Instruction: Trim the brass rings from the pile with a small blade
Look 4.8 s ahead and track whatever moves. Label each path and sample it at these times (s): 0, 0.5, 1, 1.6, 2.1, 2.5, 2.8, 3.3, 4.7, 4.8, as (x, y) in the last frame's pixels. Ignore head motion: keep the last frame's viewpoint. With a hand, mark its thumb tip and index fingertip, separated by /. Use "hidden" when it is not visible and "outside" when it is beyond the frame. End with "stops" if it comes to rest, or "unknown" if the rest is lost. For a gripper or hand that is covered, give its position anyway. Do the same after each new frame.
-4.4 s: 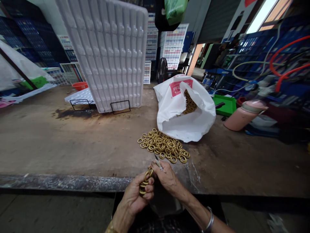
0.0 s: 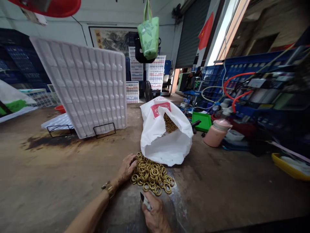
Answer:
small blade with white handle: (146, 201) (146, 201) (146, 202) (147, 200) (180, 202) (166, 197) (168, 198) (163, 206) (154, 221) (148, 227)
pile of brass rings: (151, 175) (152, 177) (152, 179) (153, 183) (149, 182) stops
handful of brass rings: hidden hidden hidden hidden hidden hidden hidden (154, 221) (143, 224) (141, 227)
right hand: (145, 205)/(141, 203) (146, 204)/(141, 204) (146, 204)/(141, 202) (145, 202)/(142, 204) (174, 199)/(172, 198) (167, 200)/(164, 189) (169, 201)/(165, 192) (155, 212)/(153, 212) (150, 221)/(148, 226) (151, 229)/outside

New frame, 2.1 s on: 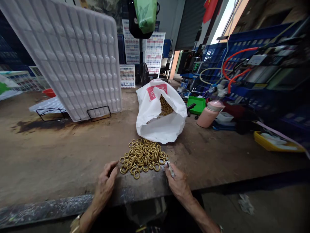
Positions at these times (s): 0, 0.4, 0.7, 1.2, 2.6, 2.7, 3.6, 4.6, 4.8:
small blade with white handle: (170, 170) (159, 168) (160, 168) (155, 173) (147, 184) (142, 188) (135, 178) (143, 177) (142, 177)
handful of brass rings: hidden hidden hidden (147, 184) (138, 186) (135, 188) (129, 196) hidden hidden
left hand: (118, 167)/(119, 163) (140, 189)/(142, 184) (143, 189)/(145, 187) (144, 188)/(148, 180) (136, 186)/(138, 192) (136, 186)/(137, 192) (129, 194)/(129, 196) (134, 181)/(135, 186) (133, 180)/(134, 188)
right hand: (166, 168)/(163, 168) (159, 170)/(157, 162) (161, 171)/(158, 164) (148, 177)/(146, 178) (143, 184)/(142, 188) (144, 190)/(141, 193) (139, 180)/(137, 177) (136, 176)/(138, 185) (135, 176)/(138, 184)

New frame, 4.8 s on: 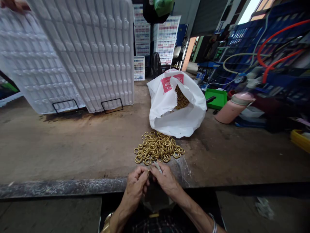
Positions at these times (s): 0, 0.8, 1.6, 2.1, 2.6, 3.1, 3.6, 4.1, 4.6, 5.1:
small blade with white handle: (158, 168) (152, 174) (149, 163) (155, 163) (155, 165) (158, 165) (150, 174) (145, 163) (139, 161) (133, 150)
handful of brass rings: hidden hidden (136, 185) hidden hidden hidden hidden (136, 192) (124, 186) (124, 187)
brass ring: hidden hidden hidden (148, 163) (147, 168) (148, 169) (144, 171) (140, 176) hidden hidden
left hand: (150, 170)/(151, 177) (147, 169)/(146, 176) (140, 173)/(141, 172) (141, 167)/(142, 167) (148, 169)/(150, 174) (146, 168)/(147, 176) (146, 169)/(145, 176) (139, 175)/(142, 183) (127, 172)/(129, 172) (127, 170)/(128, 176)
right hand: (151, 166)/(154, 174) (154, 178)/(150, 179) (152, 166)/(149, 160) (151, 164)/(150, 163) (149, 163)/(151, 171) (152, 163)/(152, 169) (153, 178)/(148, 178) (149, 167)/(144, 164) (144, 164)/(141, 160) (138, 152)/(138, 151)

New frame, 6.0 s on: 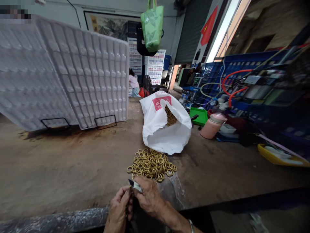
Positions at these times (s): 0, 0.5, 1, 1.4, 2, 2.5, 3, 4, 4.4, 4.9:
small blade with white handle: (136, 186) (153, 188) (160, 191) (164, 190) (153, 196) (158, 183) (153, 183) (163, 183) (162, 183) (158, 185)
handful of brass rings: (129, 206) hidden hidden hidden hidden (145, 215) (142, 213) (145, 204) (145, 205) (146, 207)
brass ring: hidden (144, 194) (152, 195) (155, 195) (151, 192) (148, 200) hidden hidden hidden hidden
left hand: (131, 189)/(133, 191) (149, 196)/(147, 201) (157, 199)/(154, 209) (155, 195)/(153, 203) (153, 192)/(150, 201) (148, 196)/(151, 207) (145, 195)/(146, 199) (148, 185)/(147, 187) (149, 184)/(148, 184) (152, 188)/(152, 196)
right hand: (137, 190)/(134, 190) (145, 188)/(146, 197) (153, 194)/(151, 197) (158, 190)/(155, 194) (159, 204)/(151, 199) (160, 188)/(156, 184) (160, 187)/(155, 184) (156, 183)/(154, 187) (155, 184)/(153, 188) (151, 184)/(152, 190)

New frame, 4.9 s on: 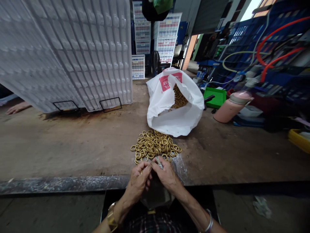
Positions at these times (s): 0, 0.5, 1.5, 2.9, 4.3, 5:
small blade with white handle: (159, 162) (161, 163) (149, 166) (158, 161) (163, 160) (168, 158)
handful of brass rings: (145, 180) (146, 181) (128, 175) (142, 180) (144, 191) (144, 188)
left hand: (152, 165)/(152, 172) (150, 164)/(150, 171) (131, 162)/(132, 163) (148, 165)/(149, 172) (151, 174)/(151, 180) (147, 173)/(150, 177)
right hand: (152, 161)/(153, 167) (156, 162)/(153, 166) (150, 170)/(149, 165) (151, 160)/(152, 168) (164, 162)/(163, 159) (170, 161)/(169, 158)

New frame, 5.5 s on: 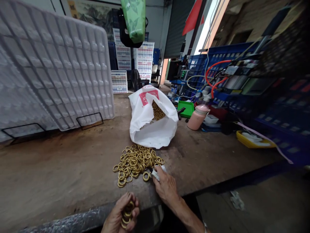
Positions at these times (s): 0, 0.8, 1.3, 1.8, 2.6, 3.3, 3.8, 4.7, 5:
small blade with white handle: (156, 173) (150, 180) (147, 184) (146, 184) (140, 192) (150, 175) (151, 174) (140, 189) (143, 183)
handful of brass rings: (127, 214) hidden hidden hidden hidden (124, 216) (124, 212) (119, 199) (120, 200)
brass ring: (146, 176) (145, 180) (137, 188) (137, 188) (134, 189) (131, 198) hidden hidden hidden
brass ring: hidden hidden hidden hidden (145, 177) (145, 177) (147, 179) (129, 189) (131, 189)
left hand: (132, 194)/(134, 198) (135, 180)/(137, 181) (137, 187)/(138, 194) (136, 187)/(137, 193) (133, 187)/(134, 193) (129, 192)/(132, 199) (129, 192)/(130, 196) (129, 185)/(130, 189) (131, 189)/(132, 194)
right hand: (155, 177)/(152, 173) (148, 181)/(147, 180) (141, 183)/(141, 188) (138, 182)/(140, 189) (142, 195)/(137, 195) (149, 176)/(149, 174) (152, 176)/(149, 174) (131, 188)/(133, 198) (135, 184)/(135, 191)

